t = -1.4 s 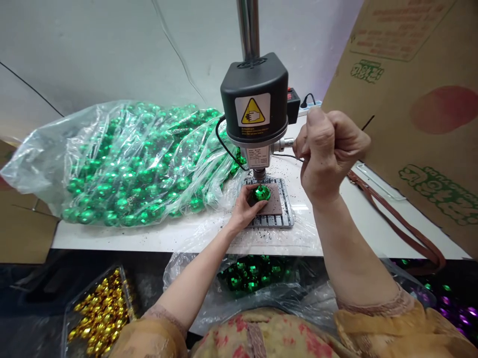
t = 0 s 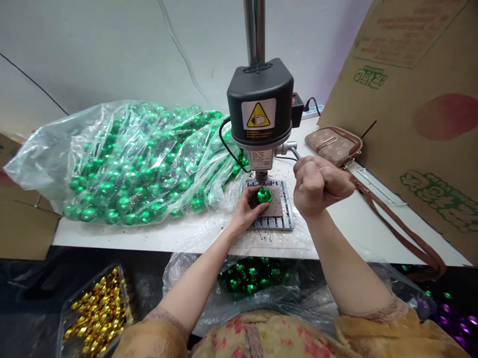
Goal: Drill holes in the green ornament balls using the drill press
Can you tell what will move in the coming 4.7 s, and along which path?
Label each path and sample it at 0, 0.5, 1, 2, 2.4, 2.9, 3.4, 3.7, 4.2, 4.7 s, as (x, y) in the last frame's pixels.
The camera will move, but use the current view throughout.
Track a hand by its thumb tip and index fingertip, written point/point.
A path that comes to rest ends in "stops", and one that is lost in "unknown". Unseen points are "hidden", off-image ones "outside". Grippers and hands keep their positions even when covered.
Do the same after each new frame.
green ornament ball: hidden hidden hidden (243, 194) (250, 196) (258, 195) (263, 197) stops
left hand: (270, 203)/(260, 189) (265, 205)/(255, 195) (235, 203)/(242, 199) (247, 191)/(244, 181) (255, 199)/(250, 185) (262, 200)/(261, 185) (269, 204)/(262, 187) stops
right hand: (304, 169)/(315, 192) (317, 87)/(318, 139) (316, 96)/(318, 148) (317, 105)/(316, 152) (317, 109)/(313, 154) (319, 110)/(310, 156) (318, 112)/(313, 158) (318, 133)/(315, 171) (308, 158)/(316, 186) (304, 169)/(315, 193)

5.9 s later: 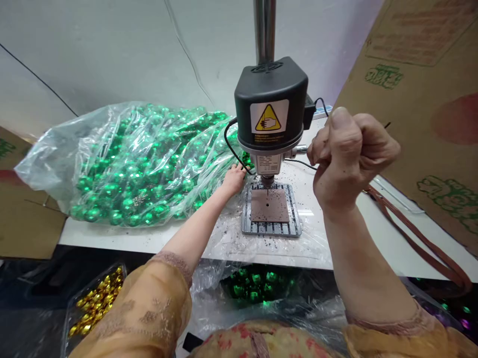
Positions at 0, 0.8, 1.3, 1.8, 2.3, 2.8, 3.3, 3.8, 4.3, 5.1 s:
green ornament ball: hidden (248, 190) (256, 202) (263, 200) (267, 199) (269, 200) (269, 199) (269, 199) (269, 200) hidden
left hand: (242, 177)/(251, 169) (244, 185)/(246, 180) (259, 202)/(259, 191) (270, 205)/(264, 192) (276, 203)/(269, 189) (278, 206)/(268, 191) (278, 205)/(269, 191) (277, 205)/(268, 192) (277, 204)/(267, 191) (236, 191)/(243, 189)
right hand: (336, 110)/(330, 160) (336, 117)/(329, 165) (339, 122)/(329, 166) (338, 126)/(329, 170) (338, 124)/(329, 168) (336, 123)/(330, 170) (331, 151)/(334, 184) (323, 165)/(330, 192) (324, 160)/(328, 194) (338, 110)/(333, 162)

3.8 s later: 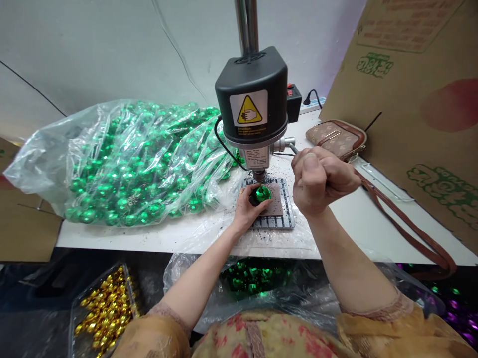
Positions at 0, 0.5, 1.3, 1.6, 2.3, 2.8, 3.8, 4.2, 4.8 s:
green ornament ball: hidden hidden hidden hidden (232, 171) (233, 172) (254, 192) (256, 192) (259, 194)
left hand: (271, 199)/(261, 187) (271, 199)/(260, 186) (230, 187)/(237, 185) (222, 178)/(228, 169) (233, 180)/(233, 167) (238, 176)/(238, 168) (260, 199)/(259, 183) (258, 197)/(253, 181) (265, 198)/(258, 185)
right hand: (305, 157)/(316, 183) (306, 152)/(313, 186) (313, 100)/(314, 153) (316, 103)/(313, 154) (313, 114)/(311, 160) (316, 118)/(313, 162) (316, 125)/(317, 166) (314, 128)/(316, 168) (312, 118)/(307, 163)

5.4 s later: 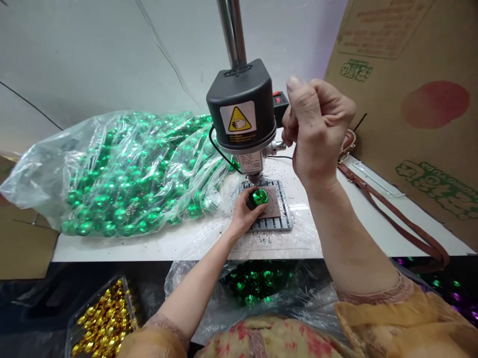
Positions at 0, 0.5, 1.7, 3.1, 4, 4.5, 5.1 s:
green ornament ball: hidden hidden hidden hidden (249, 197) (253, 195) (260, 198)
left hand: (267, 203)/(257, 188) (268, 204)/(257, 190) (269, 204)/(258, 190) (222, 185)/(223, 178) (254, 202)/(246, 189) (259, 202)/(251, 185) (268, 204)/(257, 189)
right hand: (285, 76)/(299, 132) (298, 139)/(303, 175) (294, 156)/(306, 186) (296, 100)/(298, 150) (295, 107)/(302, 152) (295, 107)/(300, 156) (293, 111)/(301, 157)

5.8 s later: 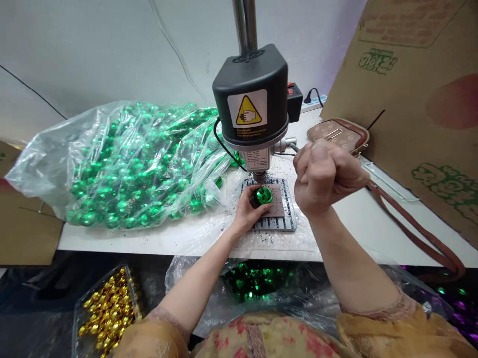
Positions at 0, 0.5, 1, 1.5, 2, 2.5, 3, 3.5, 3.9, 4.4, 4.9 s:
green ornament ball: hidden hidden hidden hidden hidden (227, 169) (245, 194) (251, 193) (255, 190) (261, 193) (264, 196)
left hand: (273, 203)/(262, 188) (274, 203)/(261, 188) (270, 203)/(258, 190) (240, 204)/(243, 199) (218, 179)/(223, 174) (232, 175)/(230, 165) (240, 184)/(245, 184) (251, 188)/(248, 181) (257, 190)/(251, 182) (265, 201)/(257, 184) (269, 201)/(260, 188)
right hand: (316, 147)/(320, 182) (305, 161)/(317, 189) (313, 73)/(318, 138) (322, 79)/(320, 139) (325, 83)/(319, 144) (323, 83)/(315, 144) (327, 82)/(318, 145) (327, 89)/(317, 146) (323, 96)/(314, 152) (325, 96)/(317, 151) (318, 78)/(317, 144)

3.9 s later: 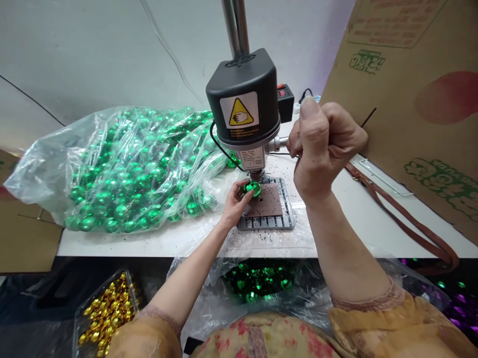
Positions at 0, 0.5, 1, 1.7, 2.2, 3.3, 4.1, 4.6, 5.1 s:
green ornament ball: (253, 190) (259, 192) (262, 195) (262, 195) (261, 195) (253, 205) hidden hidden hidden
left hand: (254, 190)/(249, 183) (263, 200)/(255, 184) (267, 200)/(257, 188) (268, 201)/(258, 189) (267, 201)/(258, 189) (260, 208)/(252, 198) (221, 189)/(223, 190) (231, 195)/(225, 194) (226, 200)/(224, 200)
right hand: (308, 97)/(304, 150) (309, 98)/(307, 149) (302, 81)/(307, 142) (305, 135)/(311, 171) (300, 154)/(311, 183) (296, 72)/(308, 128) (303, 85)/(311, 139) (304, 85)/(312, 142) (305, 88)/(309, 143)

